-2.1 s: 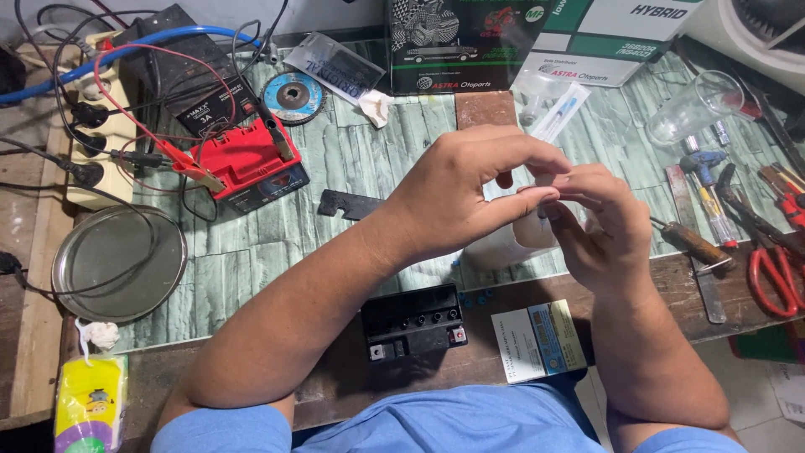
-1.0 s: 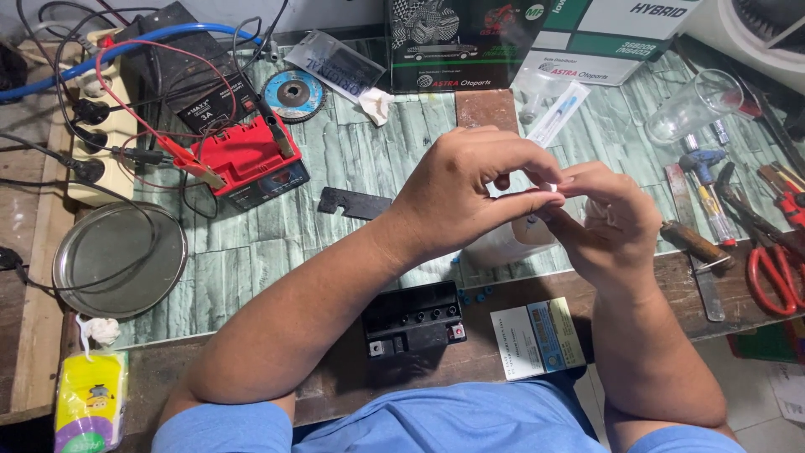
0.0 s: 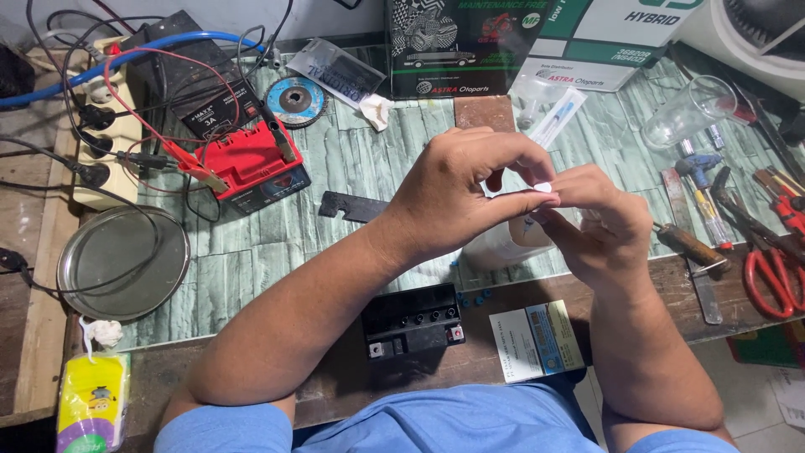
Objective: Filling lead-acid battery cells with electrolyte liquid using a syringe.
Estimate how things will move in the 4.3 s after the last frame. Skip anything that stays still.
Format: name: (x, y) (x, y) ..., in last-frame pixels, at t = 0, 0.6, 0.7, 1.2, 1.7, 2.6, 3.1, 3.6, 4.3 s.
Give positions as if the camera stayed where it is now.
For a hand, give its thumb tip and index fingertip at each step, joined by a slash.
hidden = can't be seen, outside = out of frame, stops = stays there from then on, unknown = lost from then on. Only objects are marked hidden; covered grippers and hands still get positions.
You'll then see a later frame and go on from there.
clear plastic syringe with blue needle hub: (538, 203) (538, 203) (543, 201) (584, 201) (617, 194) (603, 230) (530, 279) (510, 298) (506, 302)
left hand: (559, 199)/(545, 188) (553, 200)/(542, 180) (555, 210)/(542, 173) (490, 249)/(451, 234) (450, 262)/(404, 256) (431, 273)/(410, 272) (434, 287)/(404, 266) (437, 289)/(408, 265) (439, 290)/(407, 261)
right hand: (532, 216)/(546, 199) (530, 218)/(546, 202) (528, 220)/(546, 202) (593, 216)/(641, 186) (634, 198)/(703, 155) (624, 225)/(674, 200) (547, 276)/(591, 266) (521, 301)/(567, 293) (519, 305)/(565, 293)

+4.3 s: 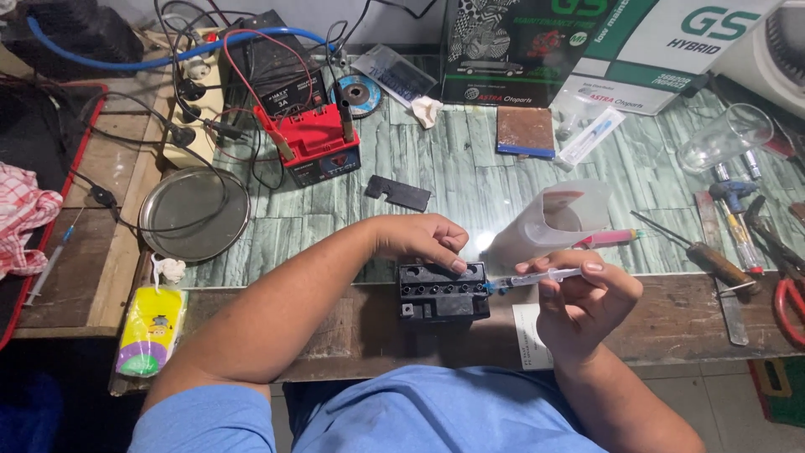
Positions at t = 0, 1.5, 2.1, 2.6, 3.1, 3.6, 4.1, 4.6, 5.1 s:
clear plastic syringe with blue needle hub: (533, 278) (522, 276) (521, 277) (523, 275) (519, 278) (516, 278) (516, 278) (516, 278) (544, 276)
left hand: (468, 271)/(442, 242) (470, 271)/(442, 243) (479, 249)/(444, 245) stops
right hand: (545, 282)/(590, 272) (531, 276)/(568, 263) (531, 276)/(568, 267) (540, 274)/(575, 264) (535, 275)/(566, 268) (532, 276)/(559, 270) (536, 275)/(560, 271) (533, 275)/(557, 271) (568, 264)/(607, 272)

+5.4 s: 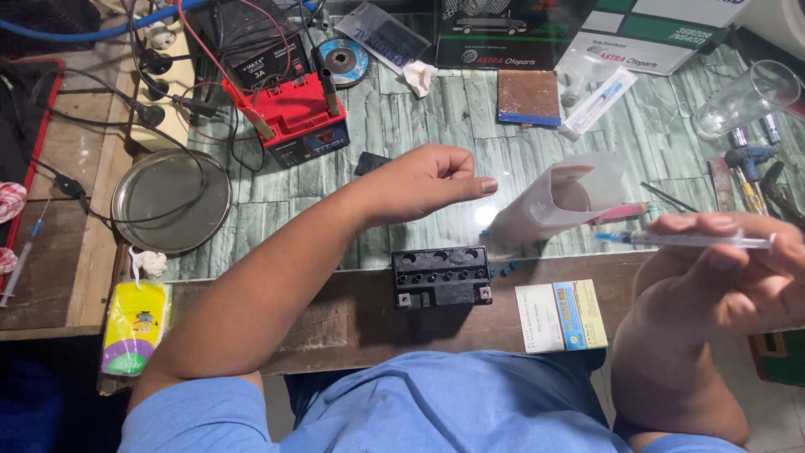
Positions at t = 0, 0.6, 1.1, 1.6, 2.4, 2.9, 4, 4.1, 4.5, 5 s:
clear plastic syringe with blue needle hub: (689, 240) (590, 175) (570, 185) (562, 169) (565, 146) (580, 168) stops
left hand: (495, 186)/(447, 185) (592, 185)/(587, 161) (570, 191)/(577, 175) (572, 145)/(573, 140) (557, 116)/(556, 107) (582, 162)/(583, 149) (588, 165)/(576, 157) (590, 163)/(576, 157) (584, 162)/(571, 154) (585, 161)/(567, 149)
right hand: (735, 245)/(777, 251) (593, 187)/(599, 172) (567, 201)/(588, 175) (595, 179)/(617, 156) (631, 164)/(638, 153) (585, 181)/(612, 157) (572, 183)/(602, 182) stops

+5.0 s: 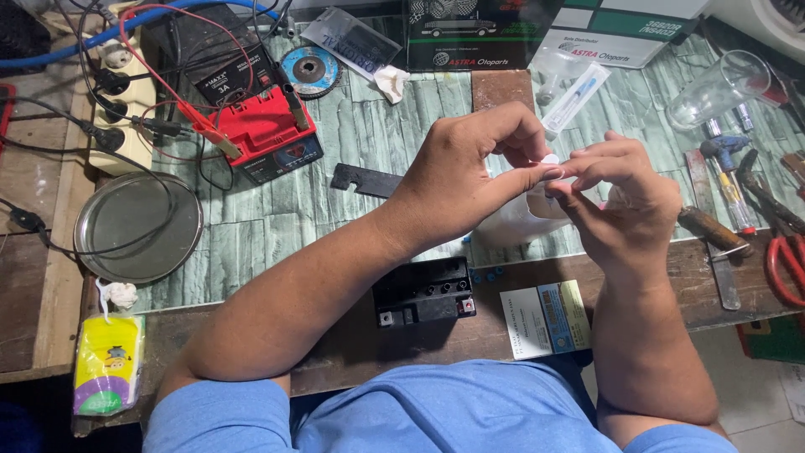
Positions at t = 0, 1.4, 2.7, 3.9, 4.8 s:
clear plastic syringe with blue needle hub: (550, 176) (633, 162) (596, 260) (525, 273) (515, 277)
left hand: (558, 171)/(538, 160) (471, 278)/(480, 228) (441, 275)/(420, 251) (443, 269)/(424, 246) (459, 249)/(435, 244)
right hand: (547, 191)/(574, 188) (645, 157)/(752, 117) (615, 254)/(668, 250) (534, 273)/(580, 269) (530, 279)/(574, 275)

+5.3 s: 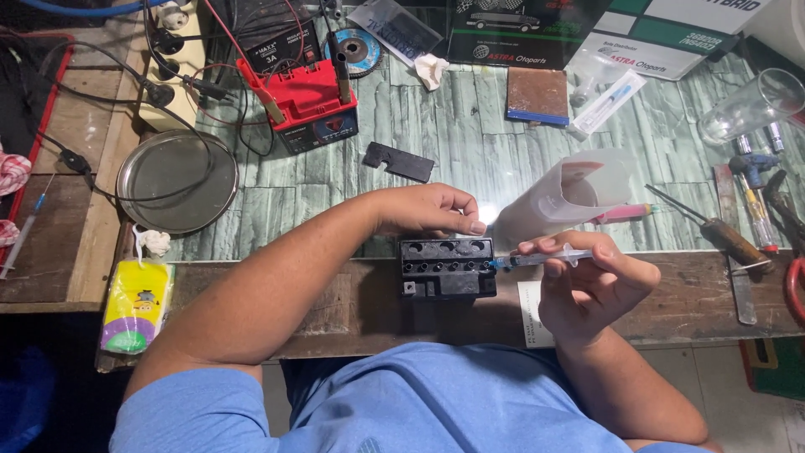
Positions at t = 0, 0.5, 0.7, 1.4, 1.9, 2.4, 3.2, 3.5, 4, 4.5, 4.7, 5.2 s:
clear plastic syringe with blue needle hub: (540, 259) (541, 259) (541, 259) (547, 258) (559, 258) (558, 295) (490, 331) (486, 331) stops
left hand: (482, 229)/(469, 233) (482, 231)/(468, 231) (484, 231)/(466, 231) (484, 231)/(465, 230) (484, 228)/(465, 229) (485, 170)/(458, 165) (513, 420)/(485, 424) (498, 416)/(509, 432) (498, 413)/(520, 425) (499, 421)/(514, 425) (498, 409)/(520, 424) (509, 416)/(521, 421)
right hand: (555, 262)/(601, 259) (556, 261)/(598, 261) (557, 260)/(599, 260) (565, 260)/(607, 258) (579, 259)/(622, 259) (567, 307)/(616, 327) (551, 393)/(529, 380) (541, 392)/(537, 397) (507, 402)/(543, 394) (502, 394)/(541, 390) (501, 398)/(541, 386) (500, 398)/(536, 383)

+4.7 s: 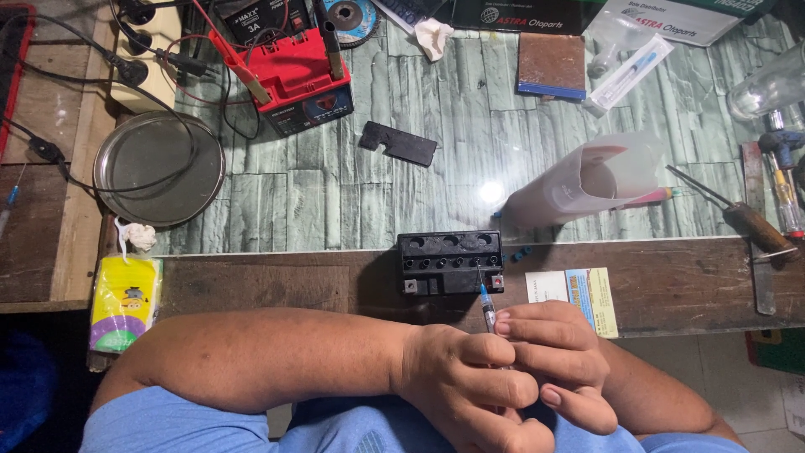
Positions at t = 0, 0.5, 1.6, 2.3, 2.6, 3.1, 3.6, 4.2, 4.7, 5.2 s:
clear plastic syringe with blue needle hub: (492, 325) (491, 325) (560, 281) (557, 262) (556, 262) (574, 260) (568, 313) (494, 318) (489, 332) (487, 332)
left hand: (508, 419)/(531, 431) (520, 427)/(532, 428) (469, 191)/(451, 206) (478, 201)/(456, 216) (476, 200)/(459, 217) (474, 199)/(459, 213) (479, 191)/(459, 197) (503, 367)/(477, 391) (486, 390)/(475, 416) (487, 398)/(479, 419)
right hand: (510, 401)/(555, 391) (509, 401)/(549, 387) (568, 282)/(641, 294) (572, 270)/(623, 273) (574, 267)/(621, 273) (592, 263)/(643, 272) (569, 324)/(653, 353) (531, 385)/(542, 390) (526, 389)/(543, 402) (526, 386)/(540, 398)

